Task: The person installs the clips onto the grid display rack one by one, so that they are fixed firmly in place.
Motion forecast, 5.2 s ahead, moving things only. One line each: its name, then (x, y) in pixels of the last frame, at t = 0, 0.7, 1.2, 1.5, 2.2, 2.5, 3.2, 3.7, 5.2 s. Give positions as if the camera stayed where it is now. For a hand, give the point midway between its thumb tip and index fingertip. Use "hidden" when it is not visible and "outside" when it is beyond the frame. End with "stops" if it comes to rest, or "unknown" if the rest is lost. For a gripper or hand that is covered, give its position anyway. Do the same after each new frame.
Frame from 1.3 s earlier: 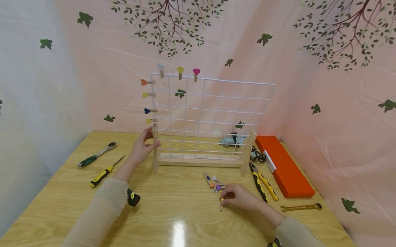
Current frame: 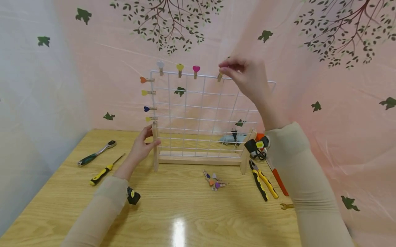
purple heart clip: (220, 185) (220, 185) (220, 185) (220, 185) (218, 185) (218, 185) (222, 150) (237, 79) (235, 76)
right hand: (221, 69) (213, 68) (213, 108) (213, 155) (216, 185) (217, 185) (222, 149) (236, 73) (223, 143)

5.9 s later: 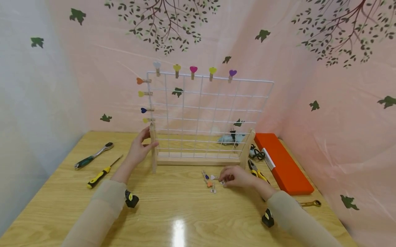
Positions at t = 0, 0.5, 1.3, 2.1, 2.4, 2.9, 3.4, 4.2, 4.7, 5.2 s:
pale gray heart clip: (223, 182) (224, 177) (246, 109) (251, 77) stops
white heart clip: (214, 178) (214, 178) (214, 178) (214, 178) (214, 178) (214, 178) (214, 178) (213, 179) (214, 177) (224, 150)
right hand: (222, 183) (223, 179) (245, 108) (251, 71) (250, 73) (252, 77) (223, 142) (211, 178) (212, 177) (222, 151)

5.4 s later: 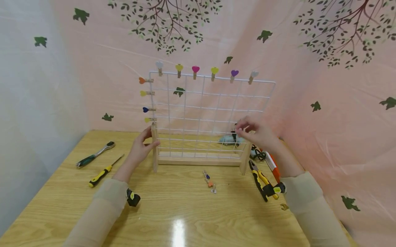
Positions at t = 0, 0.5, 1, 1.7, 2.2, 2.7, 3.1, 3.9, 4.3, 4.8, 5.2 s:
white heart clip: (238, 131) (270, 84) (270, 78) stops
navy heart clip: (207, 176) (207, 176) (207, 176) (207, 176) (207, 176) (207, 176) (206, 176) (207, 172) (223, 149) (258, 112) (279, 100)
right hand: (236, 131) (273, 78) (272, 70) (274, 73) (241, 119) (211, 168) (205, 176) (208, 172) (223, 151) (263, 112) (286, 99)

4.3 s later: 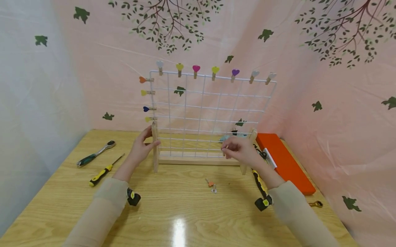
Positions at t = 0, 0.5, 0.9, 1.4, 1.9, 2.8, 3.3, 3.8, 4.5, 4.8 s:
navy heart clip: (223, 148) (259, 112) (280, 99) (276, 95) stops
orange heart clip: (210, 183) (210, 183) (210, 183) (210, 183) (210, 183) (210, 183) (209, 182) (206, 181) (229, 145) (251, 131)
right hand: (223, 150) (264, 112) (287, 99) (283, 93) (285, 94) (215, 166) (209, 182) (208, 182) (229, 147) (251, 132)

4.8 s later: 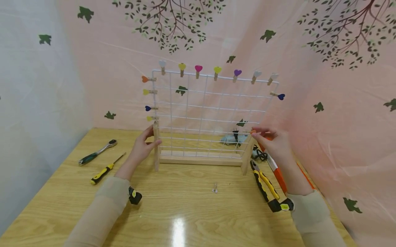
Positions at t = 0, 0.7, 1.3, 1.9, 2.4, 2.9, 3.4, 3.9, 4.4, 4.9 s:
orange heart clip: (252, 132) (276, 112) (272, 109) stops
white heart clip: (215, 188) (215, 188) (215, 188) (215, 188) (215, 188) (215, 188) (215, 190) (216, 182) (229, 160) (258, 133)
right hand: (252, 132) (283, 113) (277, 109) (276, 109) (247, 133) (215, 178) (212, 192) (214, 184) (228, 160) (260, 133)

